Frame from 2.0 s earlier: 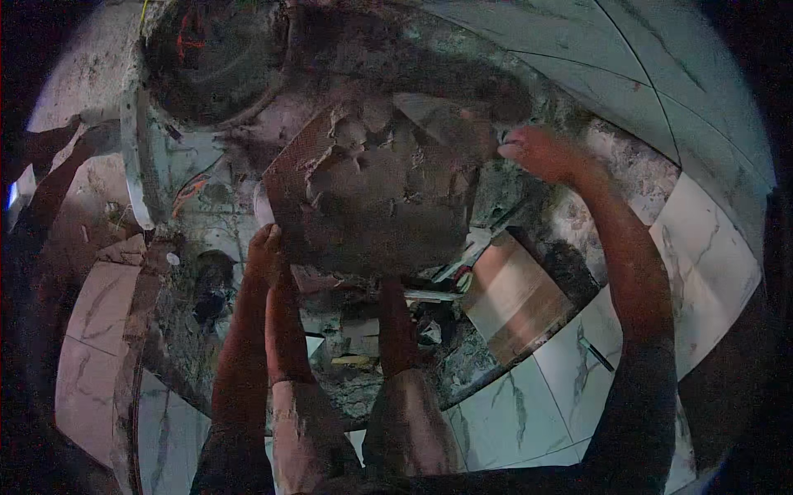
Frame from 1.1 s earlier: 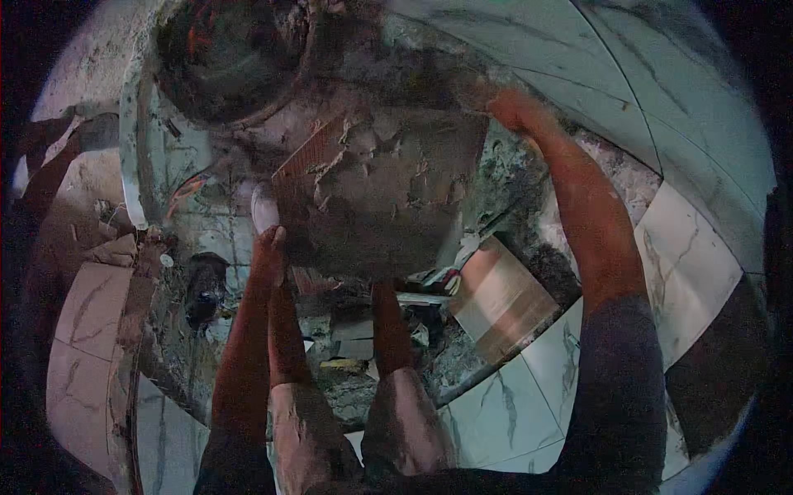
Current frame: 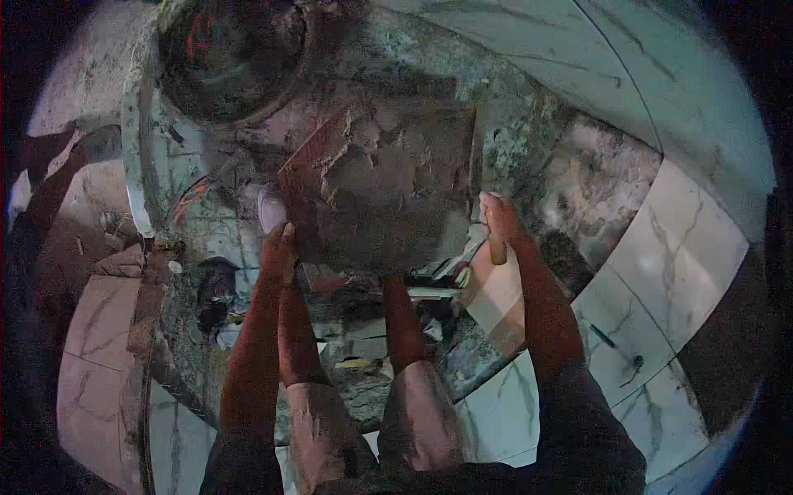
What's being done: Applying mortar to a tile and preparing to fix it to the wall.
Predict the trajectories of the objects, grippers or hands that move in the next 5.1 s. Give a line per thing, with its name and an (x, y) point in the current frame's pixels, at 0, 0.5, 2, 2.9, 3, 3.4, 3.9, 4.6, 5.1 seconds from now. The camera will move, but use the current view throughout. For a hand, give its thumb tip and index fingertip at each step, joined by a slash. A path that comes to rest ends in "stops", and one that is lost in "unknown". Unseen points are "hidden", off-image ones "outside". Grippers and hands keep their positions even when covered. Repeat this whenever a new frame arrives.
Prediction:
wooden-handled trowel: (483, 198) (441, 255) (347, 276) (391, 268) (392, 252) (401, 181) (390, 126) (411, 62) (416, 150)
left hand: (290, 226)/(298, 230) (278, 226)/(285, 222) (282, 218)/(291, 219) (296, 214)/(307, 215) (297, 216)/(308, 216) (297, 218)/(307, 217) (298, 216)/(307, 215) (301, 218)/(309, 219) (297, 219)/(303, 214)
right hand: (484, 196)/(484, 210) (435, 259)/(434, 248) (353, 273)/(356, 266) (409, 293)/(417, 291) (415, 266)/(426, 267) (413, 180)/(427, 180) (420, 138)/(434, 130) (428, 71)/(441, 70) (433, 172)/(451, 166)

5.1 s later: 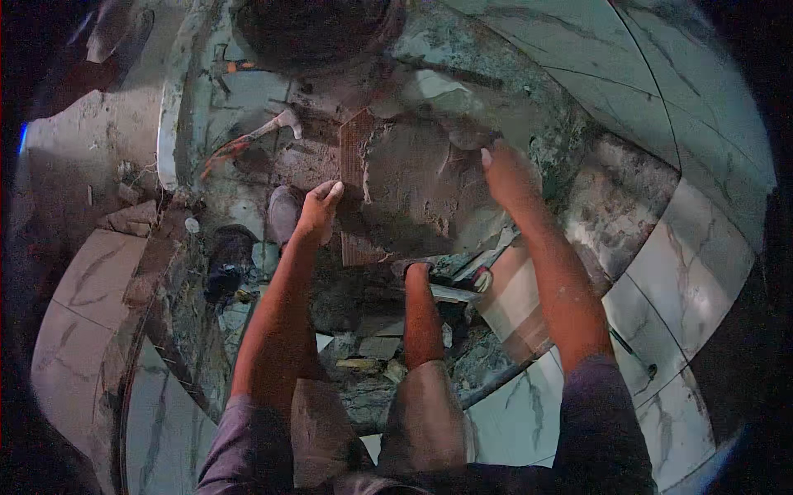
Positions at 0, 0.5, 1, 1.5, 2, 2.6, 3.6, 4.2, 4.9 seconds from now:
mortar-coated tile: (424, 177) (420, 178) (417, 174) (433, 171) (434, 177) (426, 172) (402, 166) (391, 161) (410, 165)
wooden-handled trowel: (471, 134) (451, 180) (440, 177) (415, 272) (376, 281) (446, 263) (485, 240) (506, 186) (534, 183)
left hand: (343, 185)/(346, 184) (340, 184)/(345, 186) (338, 184)/(346, 187) (340, 183)/(350, 189) (346, 180)/(355, 189) (328, 184)/(332, 186) (316, 185)/(316, 182) (306, 216)/(300, 199) (321, 188)/(323, 192)
right hand: (486, 155)/(500, 154) (463, 190)/(473, 203) (463, 194)/(472, 188) (438, 285)/(444, 280) (404, 304)/(398, 293) (440, 288)/(447, 284) (496, 259)/(499, 251) (519, 208)/(518, 197) (543, 199)/(544, 198)

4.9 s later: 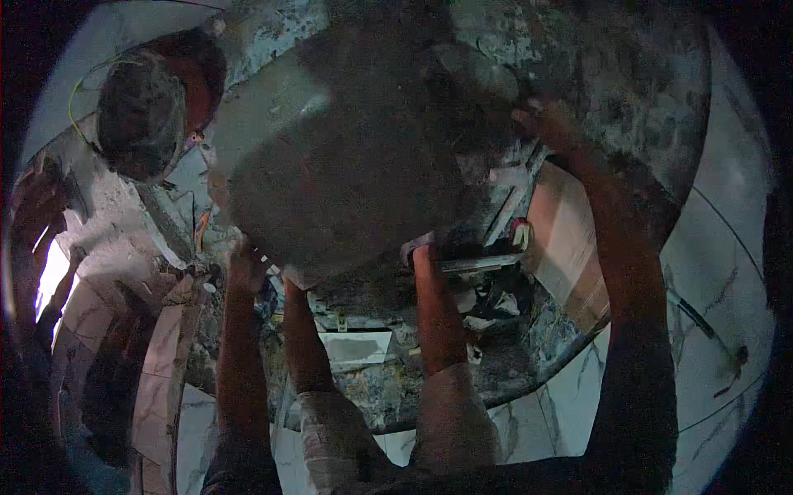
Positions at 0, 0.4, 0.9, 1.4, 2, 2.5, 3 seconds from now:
wooden-handled trowel: (498, 93) (414, 138) (161, 185) (158, 127) stops
left hand: (245, 234)/(258, 231) (250, 241)/(255, 230) (256, 228)/(271, 222) (245, 213)/(250, 206) (221, 204)/(215, 183) (192, 193)/(212, 180) (206, 195)/(215, 179)
right hand: (515, 111)/(527, 106) (410, 167)/(436, 145) (146, 215)/(156, 188) (421, 234)/(438, 216) (484, 141)/(479, 148) (443, 238)/(470, 204) (450, 216)/(474, 191)

